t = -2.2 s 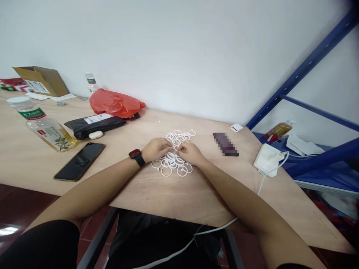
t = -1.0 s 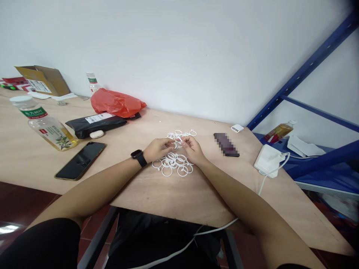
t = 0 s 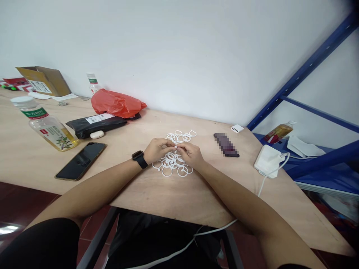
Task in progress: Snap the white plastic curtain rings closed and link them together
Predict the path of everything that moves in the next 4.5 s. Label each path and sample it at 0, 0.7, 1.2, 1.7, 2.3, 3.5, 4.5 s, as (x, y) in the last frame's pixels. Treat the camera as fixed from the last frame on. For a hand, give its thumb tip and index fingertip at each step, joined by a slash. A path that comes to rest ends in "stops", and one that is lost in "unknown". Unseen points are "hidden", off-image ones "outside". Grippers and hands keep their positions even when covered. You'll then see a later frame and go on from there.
white plastic curtain ring: hidden hidden (170, 143) (174, 142) (175, 146) stops
left hand: (176, 148)/(174, 147) (176, 147)/(175, 147) (166, 147)/(173, 146) (172, 145)/(172, 145) (176, 148)/(175, 146) (175, 151)/(175, 150) (175, 148)/(175, 148)

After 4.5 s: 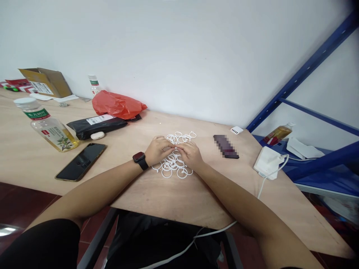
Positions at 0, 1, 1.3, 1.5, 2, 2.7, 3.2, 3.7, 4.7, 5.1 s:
white plastic curtain ring: hidden (186, 140) (186, 142) (185, 140) (188, 137) (176, 147) (176, 146) (176, 153) hidden hidden
white plastic curtain ring: hidden hidden hidden hidden hidden hidden hidden (189, 142) (187, 137) (176, 146)
left hand: (175, 149)/(175, 149) (176, 157)/(175, 156) (176, 156)/(175, 156) (176, 156)/(175, 156) (176, 154)/(176, 153) (175, 148)/(175, 146) (175, 149)/(174, 148) (173, 146)/(172, 147) (174, 150)/(175, 148) (175, 148)/(174, 146)
right hand: (178, 148)/(173, 147) (190, 144)/(184, 139) (187, 145)/(185, 141) (189, 144)/(186, 139) (189, 139)/(185, 135) (178, 147)/(173, 145) (178, 147)/(176, 147) (191, 139)/(187, 137) (190, 139)/(185, 134) (179, 146)/(174, 142)

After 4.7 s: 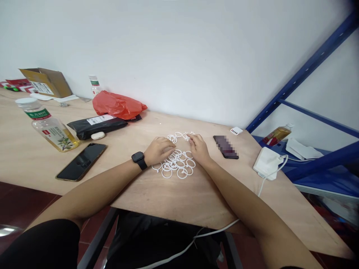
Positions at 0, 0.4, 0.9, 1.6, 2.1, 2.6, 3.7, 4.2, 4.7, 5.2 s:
white plastic curtain ring: (187, 137) (177, 146) (176, 148) (177, 149) hidden hidden hidden hidden hidden hidden
white plastic curtain ring: hidden hidden hidden (190, 140) (190, 139) (190, 144) (176, 148) hidden hidden hidden
right hand: (191, 140)/(186, 134) (180, 146)/(175, 142) (179, 148)/(176, 146) (179, 149)/(177, 149) (194, 140)/(190, 135) (191, 145)/(188, 141) (178, 149)/(176, 149) (191, 139)/(189, 134) (191, 142)/(191, 136) (192, 142)/(191, 143)

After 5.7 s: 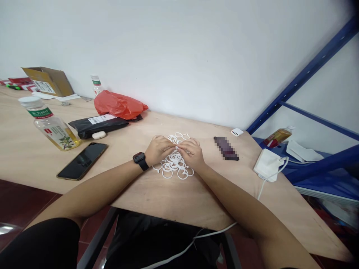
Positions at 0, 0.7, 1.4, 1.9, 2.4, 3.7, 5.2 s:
white plastic curtain ring: hidden hidden (169, 141) (169, 141) (172, 142) (179, 148) hidden
left hand: (176, 148)/(176, 147) (177, 148)/(177, 148) (169, 145)/(171, 144) (171, 145)/(166, 145) (172, 143)/(169, 144) (178, 149)/(180, 147) (165, 143)/(166, 145)
right hand: (178, 148)/(176, 148) (179, 147)/(177, 148) (181, 148)/(180, 150) (181, 148)/(180, 149) (180, 146)/(179, 144) (181, 147)/(179, 147) (185, 144)/(185, 148)

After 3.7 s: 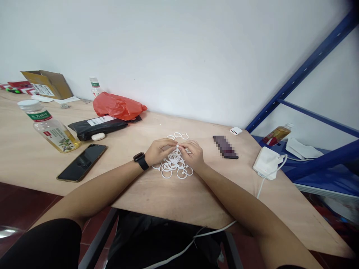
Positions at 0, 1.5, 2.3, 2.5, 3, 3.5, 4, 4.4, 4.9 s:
white plastic curtain ring: hidden (167, 143) (178, 143) (179, 145) (176, 149) (177, 148) hidden hidden hidden
white plastic curtain ring: (185, 136) (185, 136) (185, 136) (185, 136) (185, 136) (185, 136) (185, 136) (188, 137) (177, 146)
left hand: (176, 149)/(178, 146) (165, 143)/(165, 145) (174, 144)/(173, 140) (176, 146)/(176, 144) (177, 150)/(176, 150) (177, 149)/(176, 149) (177, 155)/(179, 154) (177, 152)/(178, 151) (176, 147)/(177, 146)
right hand: (179, 147)/(178, 147) (184, 144)/(184, 148) (177, 150)/(177, 144) (178, 148)/(178, 143) (178, 150)/(176, 149) (181, 146)/(178, 146) (187, 143)/(184, 136) (187, 141)/(186, 142) (179, 152)/(174, 151)

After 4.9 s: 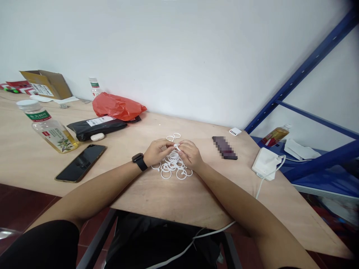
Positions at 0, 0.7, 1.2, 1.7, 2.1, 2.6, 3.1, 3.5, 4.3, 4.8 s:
white plastic curtain ring: (170, 138) (170, 138) (170, 139) (167, 139) (174, 141) (174, 145) (177, 149) (176, 148) hidden hidden
white plastic curtain ring: (177, 135) (177, 135) (177, 135) (177, 135) (177, 135) (177, 135) (177, 135) (177, 135) (177, 134) (185, 140)
left hand: (175, 148)/(177, 147) (176, 148)/(177, 149) (171, 146)/(173, 141) (167, 144)/(169, 144) (172, 143)/(173, 140) (175, 149)/(176, 145) (178, 151)/(174, 151) (177, 149)/(174, 150) (176, 152)/(176, 152) (175, 136)/(175, 138)
right hand: (178, 152)/(174, 152) (179, 148)/(177, 149) (181, 145)/(178, 143) (180, 145)/(178, 143) (178, 146)/(177, 143) (178, 148)/(175, 147) (179, 148)/(174, 148) (178, 150)/(173, 148) (181, 139)/(175, 135) (186, 142)/(183, 141)

